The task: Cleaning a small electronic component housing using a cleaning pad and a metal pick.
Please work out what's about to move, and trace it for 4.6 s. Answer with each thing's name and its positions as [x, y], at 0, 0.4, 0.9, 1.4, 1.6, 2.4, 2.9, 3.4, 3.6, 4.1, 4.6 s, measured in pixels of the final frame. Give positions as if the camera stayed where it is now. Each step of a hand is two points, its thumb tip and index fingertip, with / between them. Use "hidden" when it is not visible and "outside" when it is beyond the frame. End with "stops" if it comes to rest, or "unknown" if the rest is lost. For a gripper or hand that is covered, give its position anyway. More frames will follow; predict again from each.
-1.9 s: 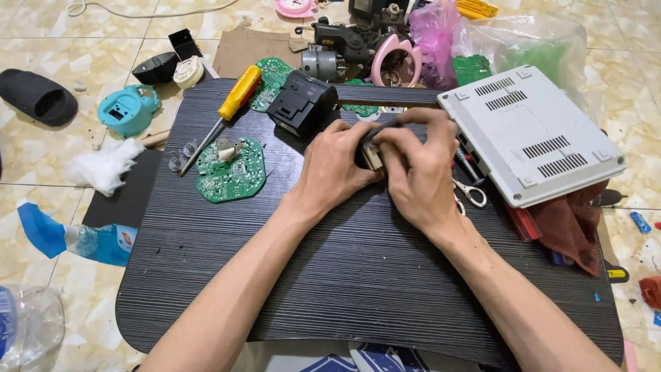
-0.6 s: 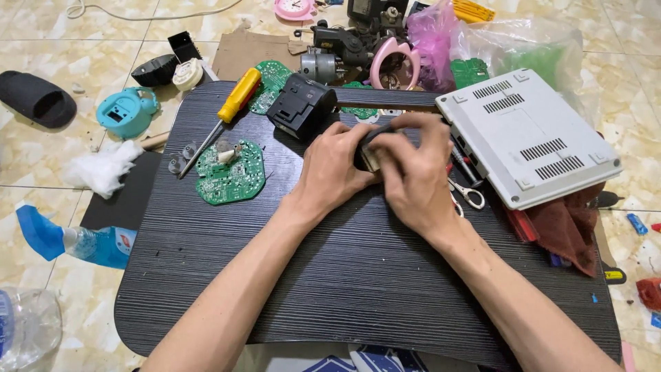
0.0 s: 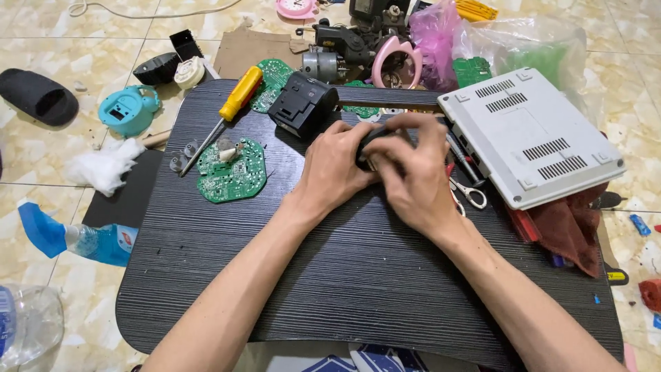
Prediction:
left hand: [381, 173]/[376, 127] [375, 171]/[376, 127] [380, 173]/[377, 125] [383, 173]/[375, 126] [384, 174]/[376, 129] [368, 139]/[359, 102] [375, 170]/[364, 90] [377, 164]/[351, 112] [379, 164]/[356, 107] [380, 172]/[360, 116] [379, 169]/[359, 115]
right hand: [373, 150]/[369, 151] [369, 151]/[364, 153] [373, 146]/[369, 145] [383, 140]/[377, 142] [386, 139]/[379, 141] [398, 138]/[383, 129] [400, 142]/[387, 125] [391, 150]/[384, 137] [389, 149]/[384, 140] [389, 141]/[382, 137] [390, 143]/[382, 138]

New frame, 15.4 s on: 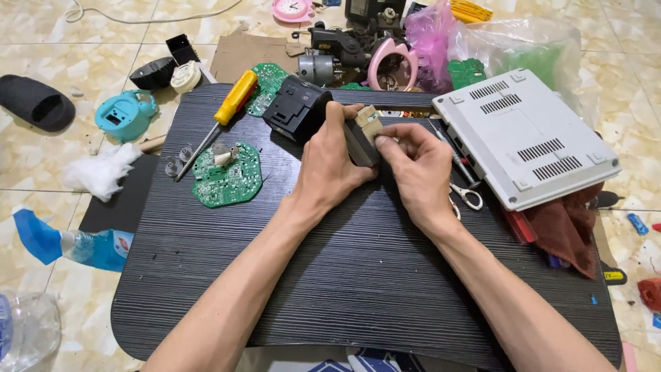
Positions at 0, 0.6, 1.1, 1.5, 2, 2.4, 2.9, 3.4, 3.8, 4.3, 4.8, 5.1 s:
left hand: [374, 168]/[355, 118] [376, 167]/[356, 116] [376, 165]/[346, 115] [372, 167]/[355, 104] [372, 173]/[362, 113] [371, 169]/[360, 111] [371, 176]/[362, 112] [355, 178]/[377, 103] [380, 180]/[372, 119] [375, 175]/[382, 121] [377, 179]/[380, 117] [383, 176]/[383, 117]
right hand: [377, 143]/[376, 134] [384, 143]/[382, 132] [397, 137]/[396, 129] [385, 150]/[384, 144] [382, 143]/[382, 137] [383, 149]/[382, 143] [380, 142]/[378, 135] [390, 144]/[391, 137] [392, 151]/[390, 144] [383, 148]/[379, 141] [382, 149]/[373, 147] [379, 146]/[366, 145]

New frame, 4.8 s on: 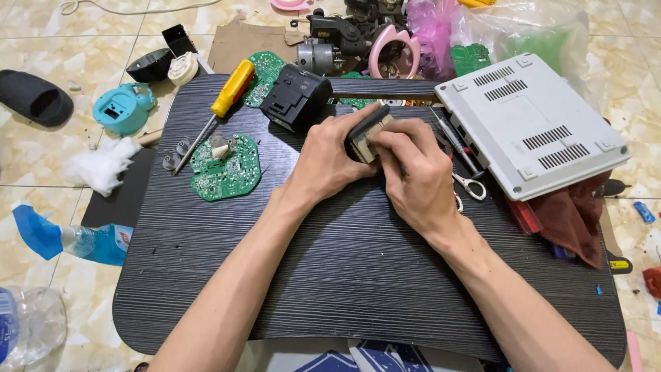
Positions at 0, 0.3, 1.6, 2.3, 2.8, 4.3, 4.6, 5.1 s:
left hand: [376, 171]/[378, 107] [382, 167]/[381, 107] [389, 166]/[382, 110] stops

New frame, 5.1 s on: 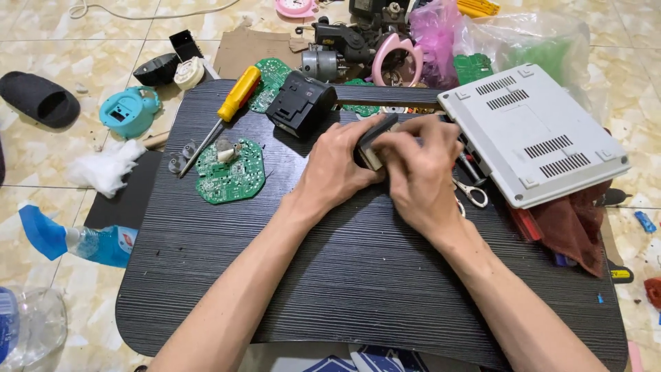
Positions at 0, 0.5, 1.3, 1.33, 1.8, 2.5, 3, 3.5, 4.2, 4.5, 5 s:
right hand: [385, 141]/[374, 144] [373, 148]/[365, 147] [385, 139]/[375, 143] [383, 141]/[373, 144] [386, 139]/[377, 142] [387, 139]/[376, 143] [379, 143]/[372, 147] [373, 146]/[366, 147] [371, 148]/[364, 152] [386, 139]/[378, 141] [372, 148]/[363, 150]

